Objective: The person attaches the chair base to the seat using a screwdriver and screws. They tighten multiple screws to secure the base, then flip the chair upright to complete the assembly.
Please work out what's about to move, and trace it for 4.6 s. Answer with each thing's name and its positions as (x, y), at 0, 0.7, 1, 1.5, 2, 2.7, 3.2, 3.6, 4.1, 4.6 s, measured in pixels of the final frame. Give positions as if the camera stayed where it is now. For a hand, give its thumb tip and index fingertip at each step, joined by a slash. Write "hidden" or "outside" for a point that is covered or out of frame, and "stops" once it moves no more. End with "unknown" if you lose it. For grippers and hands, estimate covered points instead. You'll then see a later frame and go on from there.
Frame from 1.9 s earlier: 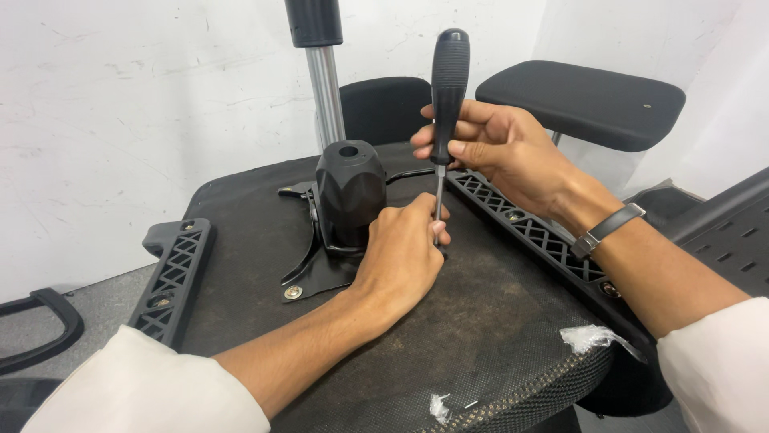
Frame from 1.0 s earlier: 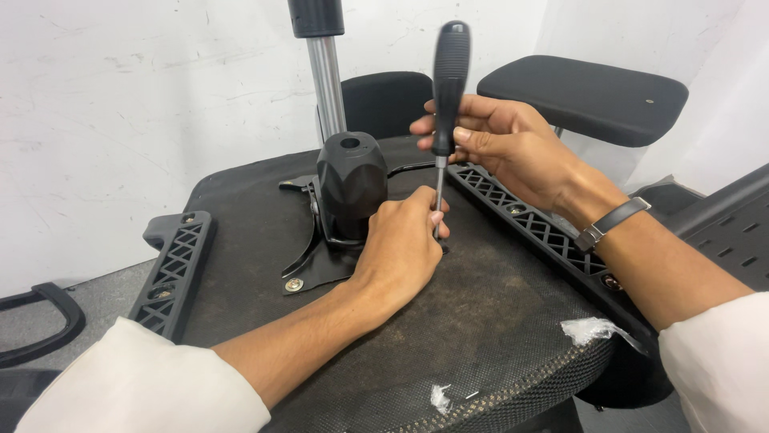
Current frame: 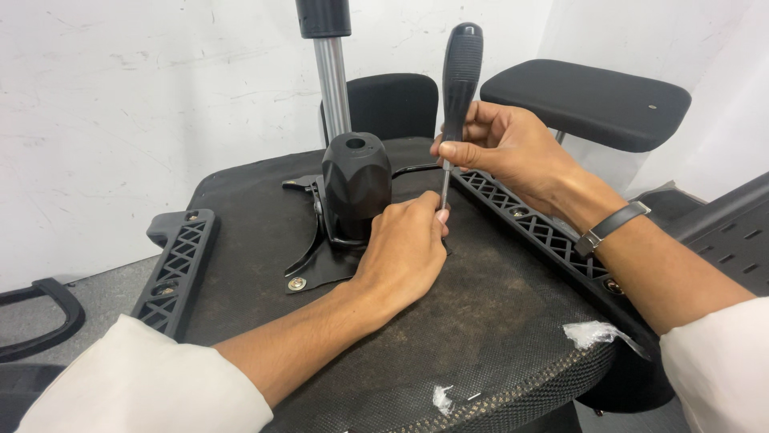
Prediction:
black-handled screwdriver: (453, 127) (525, 83) (558, 111) (514, 210) (496, 181) (458, 143) (456, 134) (451, 139) (456, 157) (447, 186)
black backless office chair with armrests: (387, 278) (387, 278) (387, 278) (387, 279) (373, 248) (355, 198) (353, 200) (355, 212) (351, 245) (344, 264)
left hand: (443, 207)/(442, 225) (451, 203)/(442, 193) (444, 232)/(434, 190) (416, 247)/(418, 223) (258, 224)/(230, 210) (217, 215)/(209, 206) (220, 211)/(211, 205) (222, 213)/(211, 210) (241, 227)/(228, 229) (247, 235)/(235, 242)
right hand: (444, 152)/(438, 135) (522, 70)/(515, 71) (526, 128)/(526, 122) (493, 231)/(475, 202) (498, 206)/(481, 207) (473, 160)/(464, 156) (465, 148)/(466, 137) (461, 151)/(465, 142) (455, 178)/(467, 186) (443, 201)/(454, 207)

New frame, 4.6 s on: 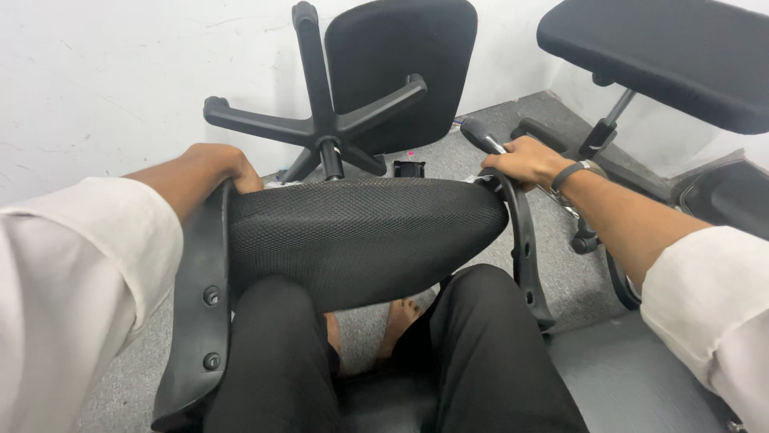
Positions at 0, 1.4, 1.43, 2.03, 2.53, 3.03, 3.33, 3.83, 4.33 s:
black-handled screwdriver: (494, 146) (516, 201) (516, 192) (540, 16) (508, 4) outside (423, 12) (421, 2) (476, 25)
black backless office chair with armrests: (363, 235) (334, 220) (333, 216) (318, 162) (279, 157) (285, 194) (250, 204) (246, 180) (291, 162)
left hand: (255, 192)/(243, 195) (208, 263)/(190, 278) (206, 256)/(189, 274) (125, 20)/(96, 33) (124, 15)/(77, 7) (157, 49)/outside (580, 311)/(493, 236) (465, 270)/(444, 252) (297, 196)/(295, 192)
right hand: (487, 164)/(498, 171) (499, 204)/(492, 216) (499, 197)/(493, 210) (521, 20)/(511, 51) outside/(497, 6) outside outside/(394, 2) outside outside/(450, 0)

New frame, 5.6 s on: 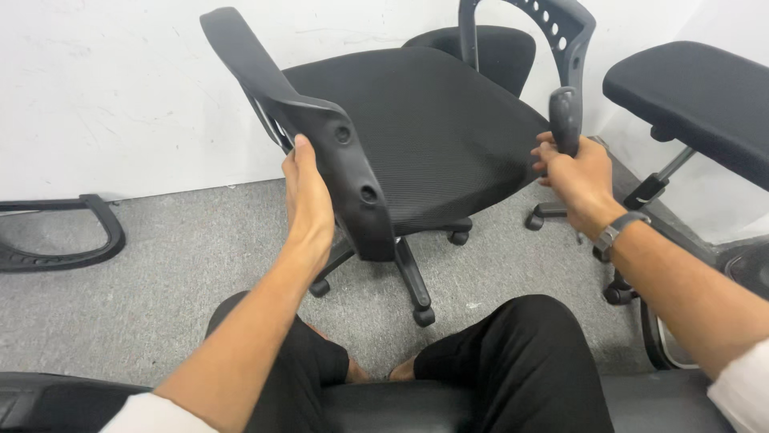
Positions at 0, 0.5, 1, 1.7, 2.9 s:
black-handled screwdriver: (566, 138) (485, 171) (496, 201) (504, 201) outside
black backless office chair with armrests: (415, 144) (402, 154) (417, 177) (401, 195) (419, 206)
left hand: (300, 140)/(304, 152) (352, 201)/(259, 167) (344, 239)/(247, 195) (371, 274)/(254, 226) outside/(734, 297)
right hand: (542, 144)/(534, 138) (483, 185)/(480, 156) (499, 215)/(491, 180) (516, 217)/(505, 206) (755, 305)/outside

